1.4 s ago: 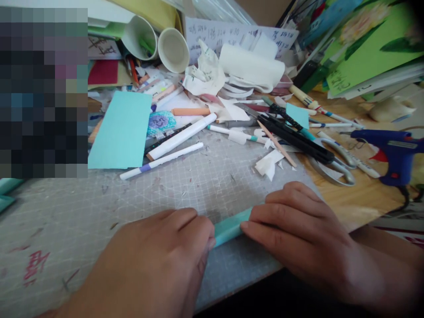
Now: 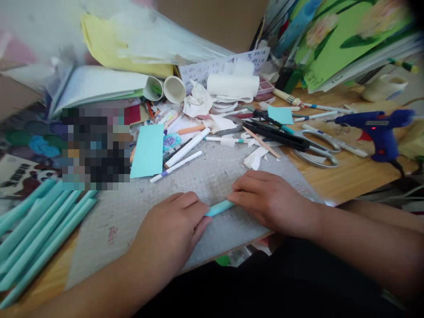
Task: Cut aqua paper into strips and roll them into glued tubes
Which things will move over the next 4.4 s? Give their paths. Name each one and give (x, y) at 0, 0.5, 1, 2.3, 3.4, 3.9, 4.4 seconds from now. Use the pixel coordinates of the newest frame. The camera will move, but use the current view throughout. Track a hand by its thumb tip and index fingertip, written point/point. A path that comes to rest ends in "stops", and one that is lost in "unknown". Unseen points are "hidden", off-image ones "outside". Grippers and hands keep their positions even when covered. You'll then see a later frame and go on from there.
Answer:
aqua paper tube: (219, 208) (215, 208) (208, 209) (208, 200) (225, 229) (218, 264) (190, 245)
left hand: (208, 216)/(207, 217) (205, 215)/(207, 211) (195, 218)/(191, 204) (198, 210)/(194, 194) (213, 241)/(205, 240) (213, 273)/(200, 283) (185, 263)/(178, 270)
right hand: (238, 200)/(232, 203) (233, 203)/(231, 202) (229, 204)/(224, 191) (228, 197)/(222, 185) (237, 270)/(228, 235) (223, 296)/(220, 263) (210, 245)/(199, 229)

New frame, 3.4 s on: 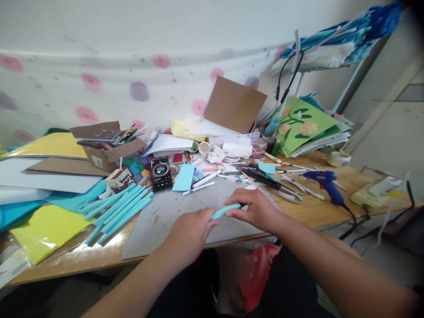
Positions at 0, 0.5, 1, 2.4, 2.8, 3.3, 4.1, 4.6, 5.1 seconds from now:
aqua paper tube: (223, 211) (217, 221) (202, 228) (147, 205) (170, 202) (197, 206) (204, 205) (204, 207) (205, 208)
left hand: (216, 221)/(211, 225) (215, 227)/(207, 240) (198, 236)/(192, 245) (134, 218)/(134, 226) (159, 212)/(155, 224) (190, 219)/(188, 227) (205, 212)/(208, 212) (205, 217)/(208, 211) (203, 220)/(210, 213)
right hand: (224, 215)/(224, 210) (218, 219)/(218, 219) (216, 203)/(212, 203) (229, 203)/(234, 212) (216, 209)/(214, 210) (200, 193)/(208, 207) (212, 197)/(217, 203) (207, 196)/(212, 202) (209, 202)/(213, 207)

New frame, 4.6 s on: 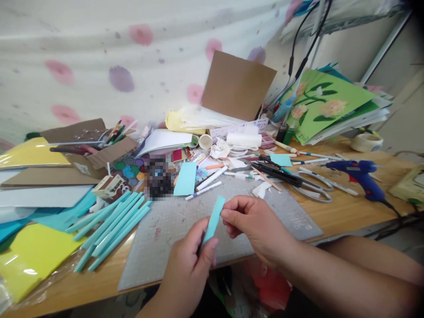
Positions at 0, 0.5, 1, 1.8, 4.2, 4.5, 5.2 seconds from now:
aqua paper tube: (213, 223) (214, 223) (205, 224) (107, 206) hidden hidden hidden
aqua paper strip: (185, 178) (185, 178) (185, 178) (185, 178) (186, 177) (196, 171) hidden
left hand: (215, 237)/(218, 224) (214, 239)/(220, 226) (204, 239)/(210, 227) (114, 208)/(116, 202) (189, 196)/(190, 186) (176, 175)/(175, 172) (206, 176)/(202, 172)
right hand: (216, 212)/(223, 217) (220, 217)/(225, 223) (222, 244)/(220, 234) (247, 210)/(246, 205) unknown

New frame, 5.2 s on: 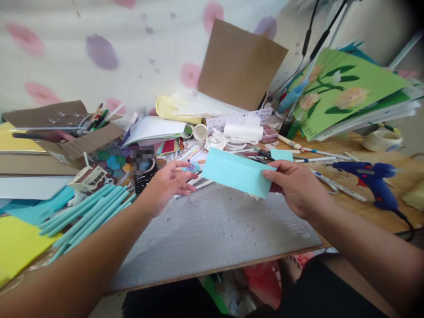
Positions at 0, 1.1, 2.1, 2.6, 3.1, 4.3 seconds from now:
left hand: (194, 174)/(191, 168) (222, 307)/(216, 219) (189, 224)/(192, 230) (198, 224)/(195, 219) (204, 221)/(202, 209) (200, 247)/(199, 248)

